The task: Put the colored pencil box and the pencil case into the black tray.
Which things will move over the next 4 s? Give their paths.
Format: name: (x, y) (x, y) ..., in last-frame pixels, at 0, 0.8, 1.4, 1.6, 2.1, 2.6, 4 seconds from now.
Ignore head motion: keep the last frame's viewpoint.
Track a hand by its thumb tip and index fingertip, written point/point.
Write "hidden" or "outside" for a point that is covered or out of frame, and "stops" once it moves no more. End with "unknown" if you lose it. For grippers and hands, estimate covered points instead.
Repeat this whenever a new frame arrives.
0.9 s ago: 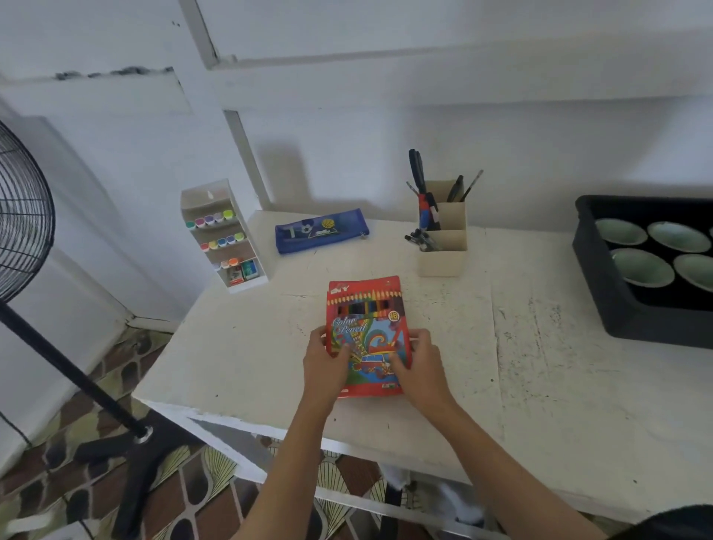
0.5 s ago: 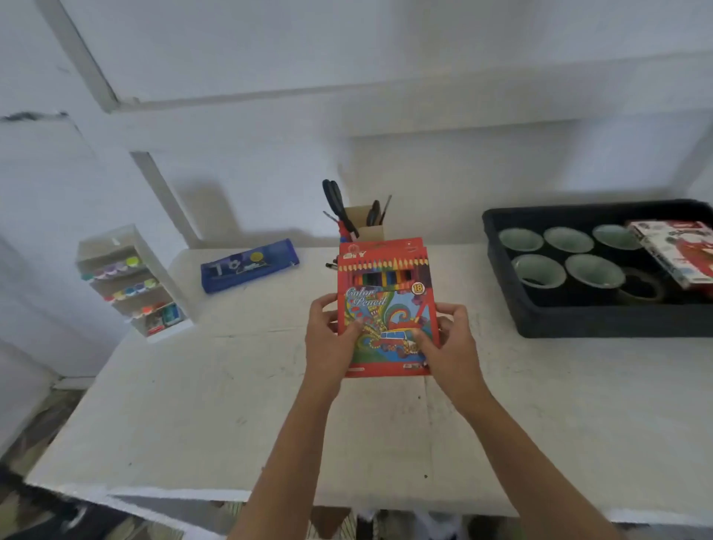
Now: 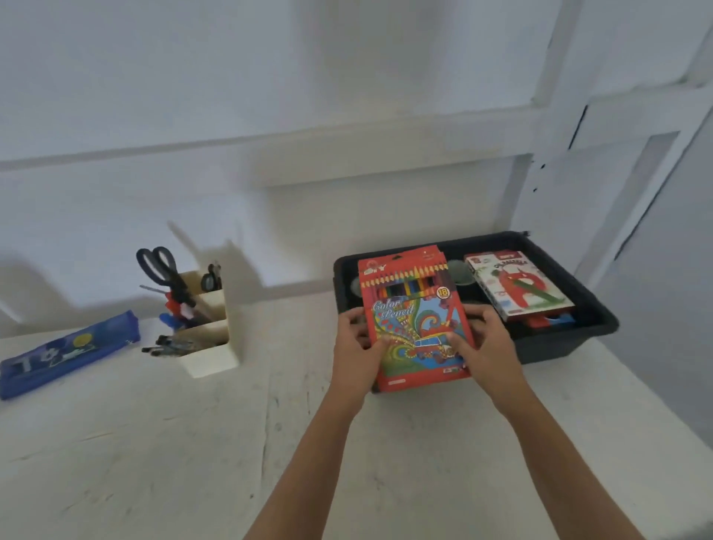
red colored pencil box: (414, 318) (499, 297) (507, 286) (503, 270) stops
blue pencil case: (67, 354) (67, 354) (67, 354) (67, 354) (67, 354) (67, 354) (20, 245)
left hand: (387, 329)/(368, 311) (504, 293)/(487, 280) (491, 277)/(475, 267) (440, 270)/(439, 255) (139, 383)/(145, 364) (45, 433)/(39, 412) outside
right hand: (444, 331)/(457, 313) (529, 301)/(534, 282) (520, 289)/(520, 269) (483, 290)/(477, 274) (224, 375)/(213, 375) (108, 404)/(95, 375) (67, 225)/(53, 202)

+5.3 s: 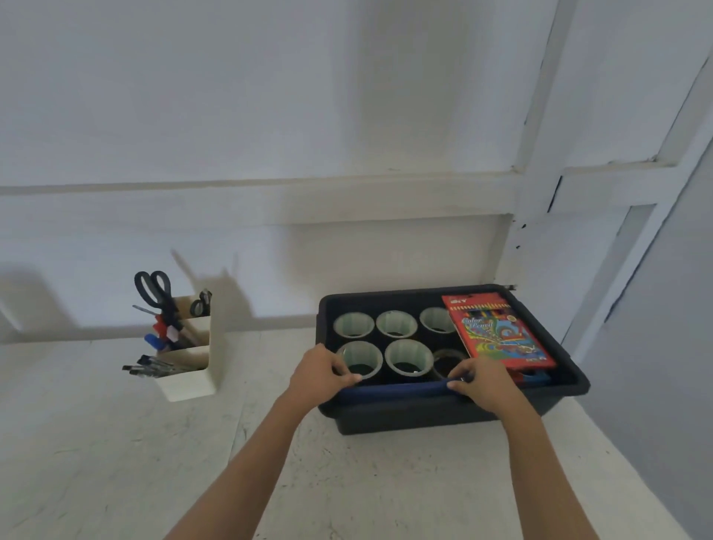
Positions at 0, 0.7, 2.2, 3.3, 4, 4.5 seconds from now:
blue pencil case: (401, 390) (431, 392) (431, 392) (431, 392) hidden hidden
beige pen holder with scissors and pens: (186, 350) (186, 350) (290, 354) (303, 352) stops
white tiered marker organizer: outside outside outside outside outside (25, 360)
left hand: (362, 375)/(353, 378) (152, 354)/(150, 329) (257, 390)/(266, 392) outside/(6, 450) outside outside
right hand: (448, 382)/(446, 377) (236, 356)/(238, 332) (287, 416)/(311, 368) (110, 473)/(102, 463) outside outside/(6, 322)

